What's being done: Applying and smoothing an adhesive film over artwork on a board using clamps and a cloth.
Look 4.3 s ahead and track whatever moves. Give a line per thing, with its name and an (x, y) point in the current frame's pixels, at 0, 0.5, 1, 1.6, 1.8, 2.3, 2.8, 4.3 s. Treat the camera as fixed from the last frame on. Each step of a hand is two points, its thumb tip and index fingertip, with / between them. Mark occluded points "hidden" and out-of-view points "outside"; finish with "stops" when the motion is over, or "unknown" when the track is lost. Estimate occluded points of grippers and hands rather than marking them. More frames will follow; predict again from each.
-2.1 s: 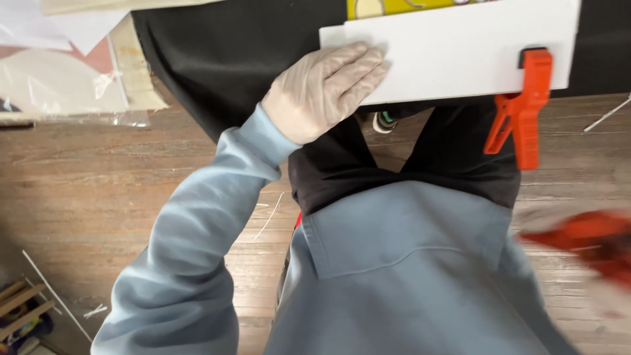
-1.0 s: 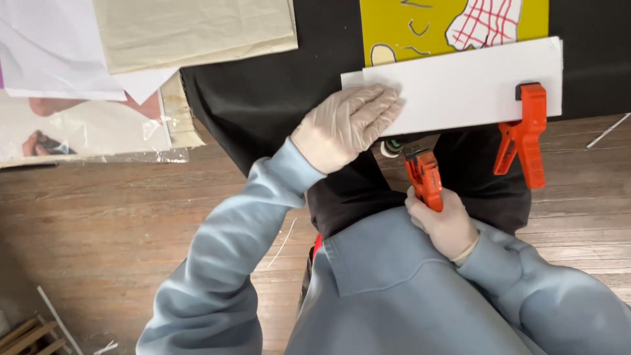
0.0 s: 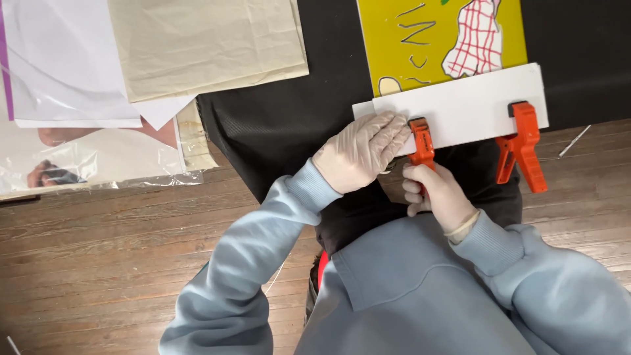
white board strip: (454, 110) (452, 103) (465, 107) (557, 76) (517, 64) (465, 35) (454, 42) (443, 55)
yellow picnic artwork: (442, 41) (442, 41) (442, 41) outside outside outside outside outside
glossy white sheet: (89, 59) (89, 59) (89, 59) (89, 59) (89, 59) (89, 59) (89, 59) outside
left hand: (390, 144)/(402, 122) (383, 132)/(399, 111) (377, 152)/(400, 108) (402, 147)/(425, 105) (382, 127)/(401, 85) (359, 92)/(381, 36) outside outside
right hand: (409, 170)/(405, 177) (453, 223)/(428, 199) (543, 57)/outside outside outside outside outside (557, 4)/(522, 6)

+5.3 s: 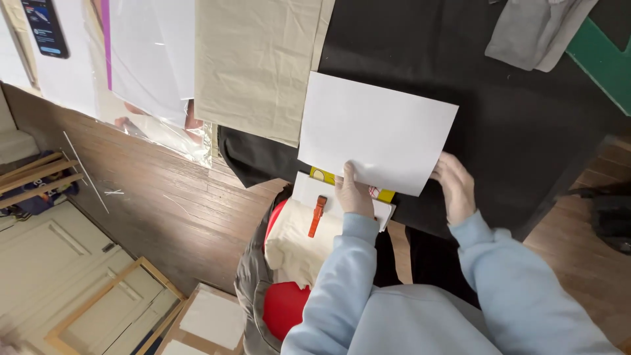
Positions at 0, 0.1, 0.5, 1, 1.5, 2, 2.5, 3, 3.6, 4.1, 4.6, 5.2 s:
glossy white sheet: (375, 132) (376, 127) (380, 123) (369, 129) (371, 123) (372, 124) (375, 124) (362, 134) (365, 121) (362, 130) (376, 126) (356, 124)
grey cloth: (537, 32) (537, 32) (537, 32) (537, 32) (488, 80) (456, 139) (448, 161) (425, 171) (414, 171) (409, 187) (462, 150) (393, 108)
left hand: (347, 163)/(346, 160) (349, 161)/(349, 160) (372, 168)/(362, 146) (367, 170)/(361, 148) (370, 169)/(364, 148) (372, 170)/(366, 150) (370, 175)/(363, 150) (371, 174)/(366, 156) (373, 175)/(367, 157) (373, 176)/(365, 154) (360, 178)/(367, 141) (360, 172)/(366, 137)
right hand: (437, 169)/(428, 152) (437, 155)/(434, 148) (436, 146)/(439, 146) (497, 83)/(531, 59) (517, 89)/(507, 69) (473, 122)/(452, 116) (444, 138)/(437, 111) (426, 143)/(424, 118) (421, 146)/(426, 108) (418, 167)/(415, 125) (470, 139)/(462, 97) (384, 125)/(385, 95)

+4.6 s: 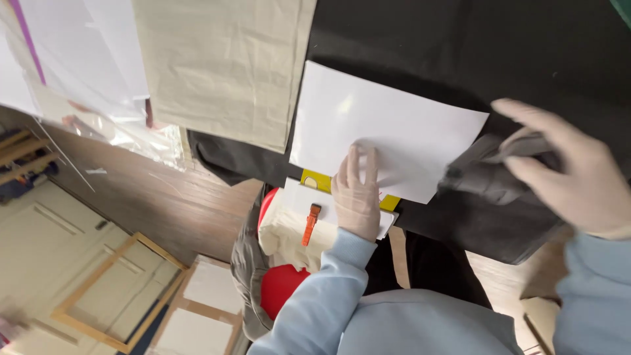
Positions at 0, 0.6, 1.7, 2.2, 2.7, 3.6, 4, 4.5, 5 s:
glossy white sheet: (383, 131) (357, 132) stops
grey cloth: (493, 170) (401, 111) (358, 96) (385, 104) (391, 105) (342, 89) (409, 115) (343, 101) (363, 112)
left hand: (363, 187)/(372, 148) (364, 181)/(370, 143) (371, 178)/(378, 142) (366, 182)/(373, 142) (361, 177)/(368, 142) (361, 176)/(367, 140) (361, 175)/(369, 140) (364, 174)/(369, 143) (362, 182)/(366, 149)
right hand: (507, 164)/(501, 108) (393, 133)/(396, 99) (360, 106)/(343, 100) (373, 126)/(355, 115) (390, 120)/(365, 114) (337, 105)/(322, 98) (401, 130)/(377, 122) (336, 115)/(319, 108) (353, 126)/(338, 118)

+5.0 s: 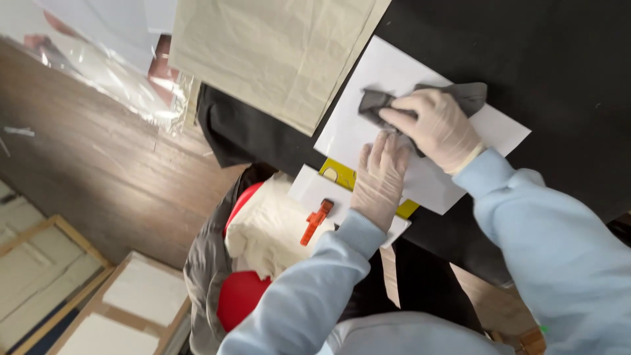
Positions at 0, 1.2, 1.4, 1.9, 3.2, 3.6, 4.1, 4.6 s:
grey cloth: (414, 106) (471, 130) (462, 118) (457, 120) (389, 72) (475, 120) (449, 103) (401, 67)
right hand: (401, 118)/(388, 106) (461, 145)/(445, 132) (446, 132)/(429, 116) (440, 140)/(422, 122) (378, 95)/(363, 80) (456, 142)/(436, 125) (434, 132)/(413, 112) (382, 97)/(367, 80)

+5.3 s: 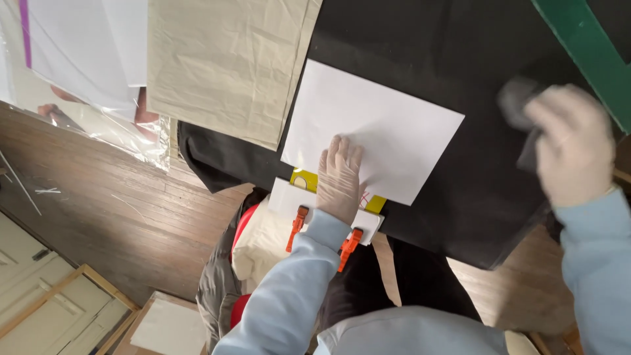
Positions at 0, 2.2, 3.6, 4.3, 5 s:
grey cloth: (527, 113) (571, 106) (571, 106) hidden hidden
left hand: (365, 184)/(358, 143) (362, 202)/(367, 192) (366, 217)/(379, 203) (349, 223)/(358, 199) (346, 223)/(362, 203)
right hand: (533, 134)/(518, 115) (592, 45)/(584, 56) (340, 232)/(332, 217) (342, 256)/(338, 238) (333, 253)/(331, 249)

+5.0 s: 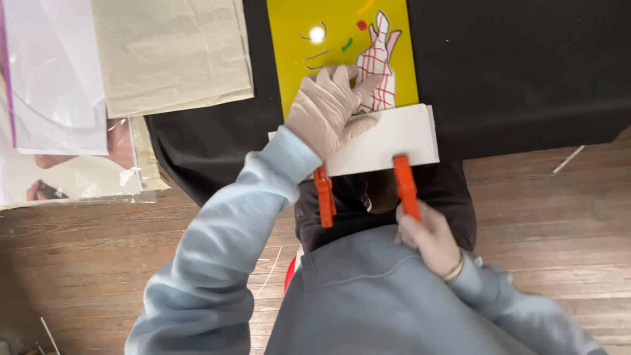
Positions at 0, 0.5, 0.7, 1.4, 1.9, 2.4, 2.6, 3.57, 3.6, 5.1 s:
orange spring clamp: (324, 193) (324, 193) (324, 193) (335, 187) (332, 190) (503, 108) (493, 31) (483, 31) stops
orange spring clamp: (406, 187) outside (598, 7) (576, 20) stops
white board strip: (363, 144) (363, 144) (363, 144) (363, 144) (363, 144) hidden hidden (369, 141) (368, 142) outside
left hand: (375, 122)/(374, 71) (380, 121)/(375, 68) (379, 125)/(379, 75) (382, 123)/(375, 69) (382, 124)/(374, 73) (382, 124)/(381, 70) (383, 122)/(378, 70) (374, 166)/(375, 116) (374, 166)/(374, 116) outside
right hand: (402, 228)/(398, 227) (585, 64)/outside (556, 56)/outside (330, 217)/(327, 205) (326, 217)/(329, 218) (477, 162)/(513, 118) (482, 78)/(538, 46) (432, 164)/(416, 152) (431, 164)/(416, 152) (417, 184)/(403, 169)

